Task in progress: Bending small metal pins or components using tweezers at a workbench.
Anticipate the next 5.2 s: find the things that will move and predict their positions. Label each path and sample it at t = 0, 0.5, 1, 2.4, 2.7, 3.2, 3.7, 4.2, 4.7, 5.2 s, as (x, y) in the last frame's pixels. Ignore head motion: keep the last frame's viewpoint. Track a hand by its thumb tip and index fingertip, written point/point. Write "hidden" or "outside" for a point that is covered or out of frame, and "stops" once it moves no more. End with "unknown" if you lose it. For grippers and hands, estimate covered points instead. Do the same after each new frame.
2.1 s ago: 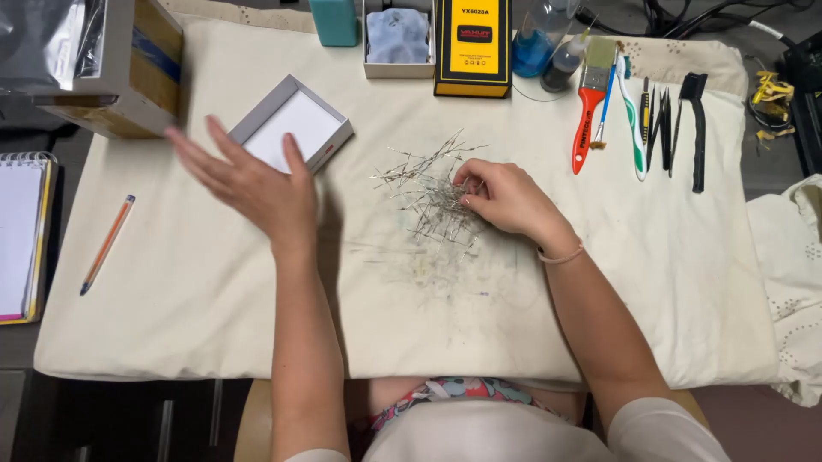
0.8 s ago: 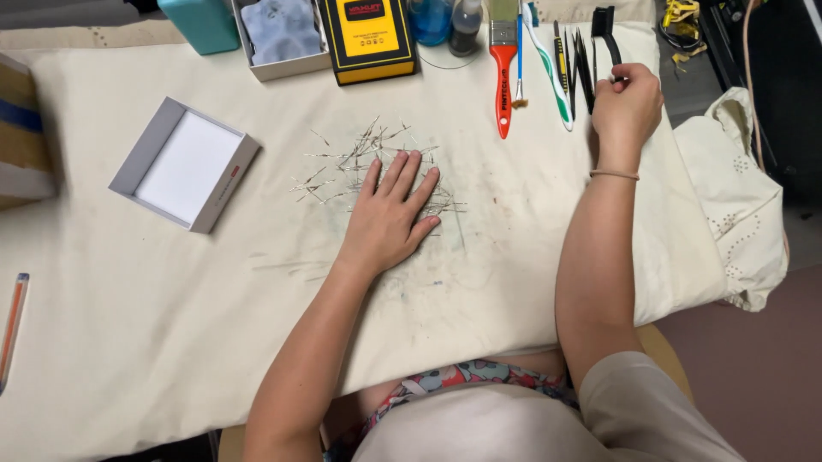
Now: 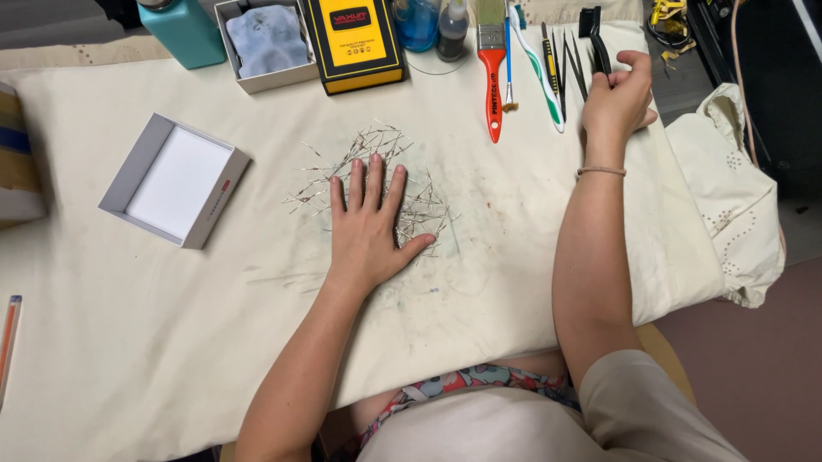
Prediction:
black curved-tip tweezers: (596, 67) (594, 64) (591, 63) hidden (611, 57) (531, 43) (283, 183) (307, 180) (336, 185) (344, 186)
black straight tweezers: (575, 71) (575, 71) (605, 39) (565, 39) (560, 81) stops
black cleaning brush: (602, 58) (652, 66) (651, 80) stops
pile of small metal pins: (385, 190) (383, 195) (393, 198) (392, 202) (391, 202) (377, 221) stops
thin metal pin: hidden hidden hidden hidden hidden hidden hidden hidden (352, 182) (363, 166)
left hand: (436, 236)/(401, 167) (425, 230)/(385, 165) (390, 202)/(393, 202) (379, 203)/(376, 187) (377, 202)/(375, 187) (375, 202)/(371, 182) (282, 184)/(291, 159) (305, 185)/(323, 170) (340, 192)/(348, 174) (342, 195)/(353, 178)
right hand: (605, 82)/(617, 59) (578, 86)/(585, 76) (604, 68)/(603, 64) (570, 48)/(575, 35) (623, 67)/(613, 53) (540, 66)/(540, 52) (374, 192)/(375, 170) (371, 166)/(372, 165) (355, 188)/(350, 182) (371, 164)/(365, 156)

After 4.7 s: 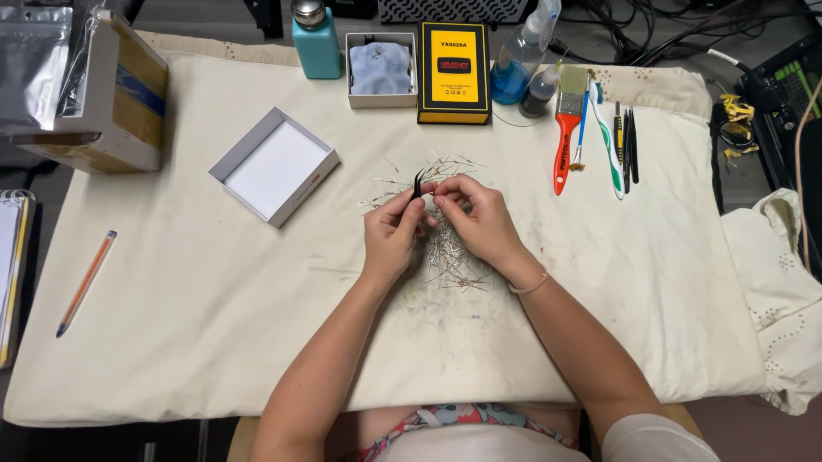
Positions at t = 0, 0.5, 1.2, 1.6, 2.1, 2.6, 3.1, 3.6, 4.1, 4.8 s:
black curved-tip tweezers: (416, 194) (424, 197) (433, 200) (436, 202) (495, 172) (497, 170) (498, 172) (500, 176) (497, 176) (480, 171)
thin metal pin: (434, 194) (451, 181) (443, 184) (446, 184) (507, 156) (512, 161) (508, 162) (511, 163) (506, 160) (488, 149)
left hand: (421, 200)/(430, 187) (423, 203)/(435, 190) (431, 205)/(446, 210) (433, 205)/(446, 216) (489, 180)/(502, 197) (485, 182)/(500, 202) (486, 183)/(499, 201) (492, 184)/(507, 202) (489, 182)/(505, 191) (481, 179)/(499, 181)
right hand: (436, 199)/(433, 193) (459, 181)/(455, 172) (446, 194)/(441, 188) (453, 191)/(448, 185) (521, 140)/(483, 148) (528, 160)/(481, 166) (515, 165)/(479, 162) (510, 166)/(485, 160) (503, 172)/(480, 159) (504, 169)/(484, 147)

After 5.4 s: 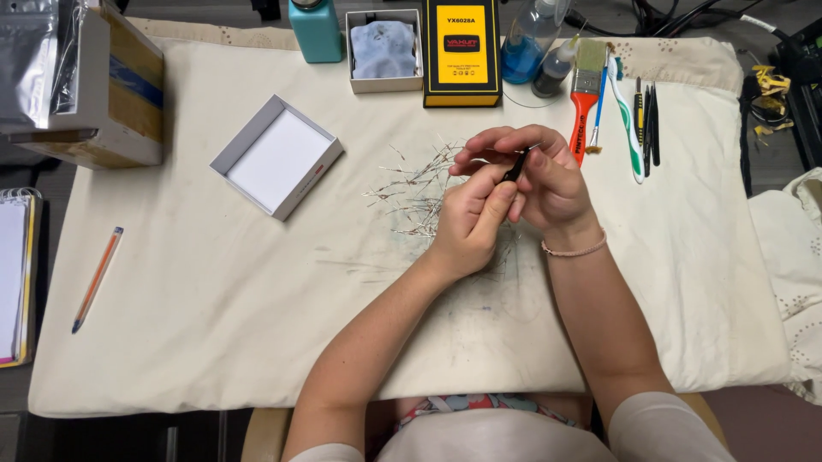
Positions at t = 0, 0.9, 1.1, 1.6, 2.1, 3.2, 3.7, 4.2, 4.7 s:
black curved-tip tweezers: (515, 169) (516, 170) (515, 168) (518, 165) (517, 164) (299, 147) (308, 132) (387, 106) (441, 147)
thin metal pin: (527, 150) (537, 147) (536, 145) (536, 146) (536, 143) (268, 141) (276, 162) stops
thin metal pin: hidden hidden hidden hidden hidden hidden hidden (446, 179) (472, 145)
left hand: (511, 180)/(531, 186) (512, 183)/(529, 192) (514, 184)/(531, 190) (511, 184)/(525, 191) (512, 182)/(528, 186) (280, 137)/(281, 137) (284, 133)/(299, 124) (393, 110)/(406, 102) (471, 147)/(468, 142)
right hand: (533, 154)/(502, 148) (540, 154)/(504, 174) (547, 151)/(502, 176) (529, 178)/(507, 183) (527, 182)/(505, 182) (455, 208)/(459, 209) (451, 192)/(454, 190) (450, 177)/(446, 171) (480, 142)/(475, 136)

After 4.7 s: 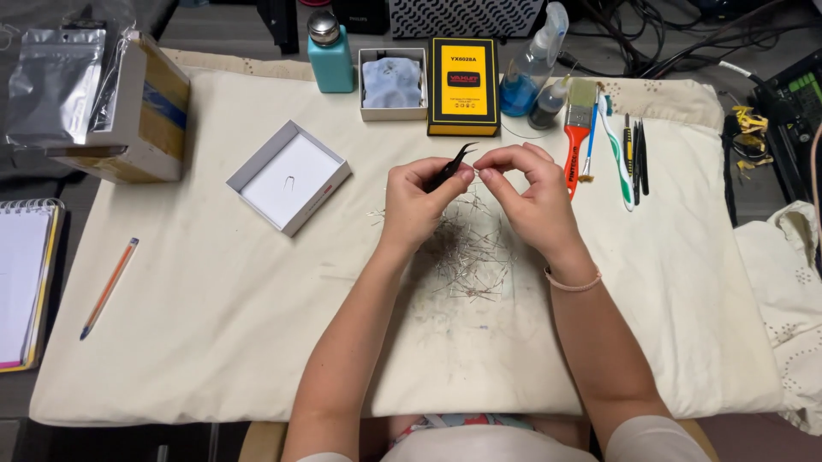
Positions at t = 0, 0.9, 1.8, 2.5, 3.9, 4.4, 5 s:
black curved-tip tweezers: (446, 172) (494, 179) (496, 182) (500, 185) (532, 198) stops
thin metal pin: (474, 171) (504, 155) (504, 160) (513, 162) (546, 187) (543, 191) (540, 183)
left hand: (473, 173)/(470, 169) (494, 190)/(510, 186) (495, 191)/(511, 190) (498, 195)/(514, 201) (519, 216)/(531, 231) (520, 218)/(532, 235) (515, 211)/(529, 226)
right hand: (482, 169)/(477, 162) (519, 152)/(519, 153) (519, 159)/(518, 162) (524, 159)/(526, 158) (579, 171)/(517, 197) (568, 174)/(513, 193) (554, 185)/(508, 193)

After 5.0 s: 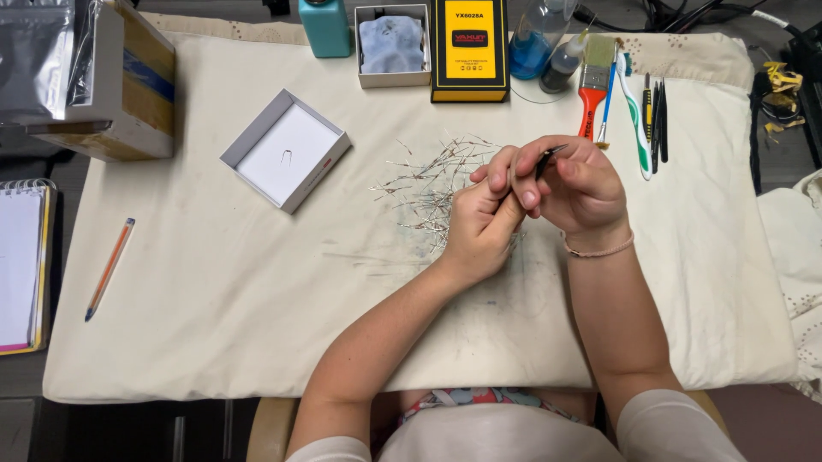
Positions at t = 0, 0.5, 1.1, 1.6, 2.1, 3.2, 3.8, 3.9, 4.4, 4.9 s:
black curved-tip tweezers: (541, 167) (540, 167) (546, 185) (546, 181) (540, 174) (459, 129) (317, 145) (317, 147) (309, 140) (305, 135)
thin metal pin: (556, 150) (557, 149) (575, 162) (574, 157) (564, 149) (460, 100) (280, 142) (281, 147) (273, 151) (265, 155)
left hand: (528, 182)/(542, 198) (529, 181)/(539, 202) (543, 194)/(557, 196) (541, 190)/(555, 201) (533, 191)/(545, 204) (462, 138)/(483, 140) (300, 144)/(309, 137) (297, 146)/(307, 138) (292, 145)/(304, 132) (313, 113)/(307, 127)
right hand: (573, 151)/(520, 162) (563, 159)/(520, 160) (578, 159)/(503, 108) (577, 186)/(525, 187) (561, 178)/(524, 177) (470, 173)/(470, 152) (463, 197)/(465, 197) (466, 196)/(470, 200) (465, 184)/(468, 189) (457, 181)/(451, 165)

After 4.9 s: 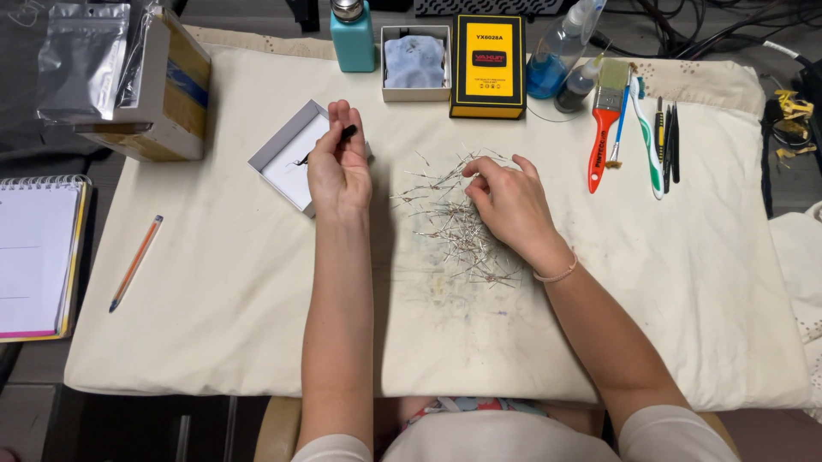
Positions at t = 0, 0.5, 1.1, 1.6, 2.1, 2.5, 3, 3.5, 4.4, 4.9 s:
black curved-tip tweezers: (327, 145) (387, 127) (470, 158) (468, 152) (528, 168) (526, 162) (527, 165) (532, 173) (553, 189) (549, 186)
thin metal pin: hidden (476, 171) (505, 161) (521, 153) (563, 132) (535, 139) (536, 143) (549, 146) (570, 168) (568, 165)
left hand: (336, 124)/(330, 137) (415, 146)/(399, 122) (499, 163)/(498, 159) (500, 154)/(498, 152) (532, 181)/(540, 162) (529, 177)/(538, 158) (529, 179)/(540, 170) (532, 185)/(546, 178) (550, 203)/(564, 202) (547, 203)/(558, 192)
right hand: (471, 194)/(466, 178) (483, 172)/(479, 166) (515, 155)/(511, 150) (535, 156)/(530, 153) (578, 129)/(573, 125) (554, 144)/(550, 142) (554, 145)/(549, 142) (559, 153)/(555, 151) (581, 175)/(541, 173) (571, 181)/(539, 168)

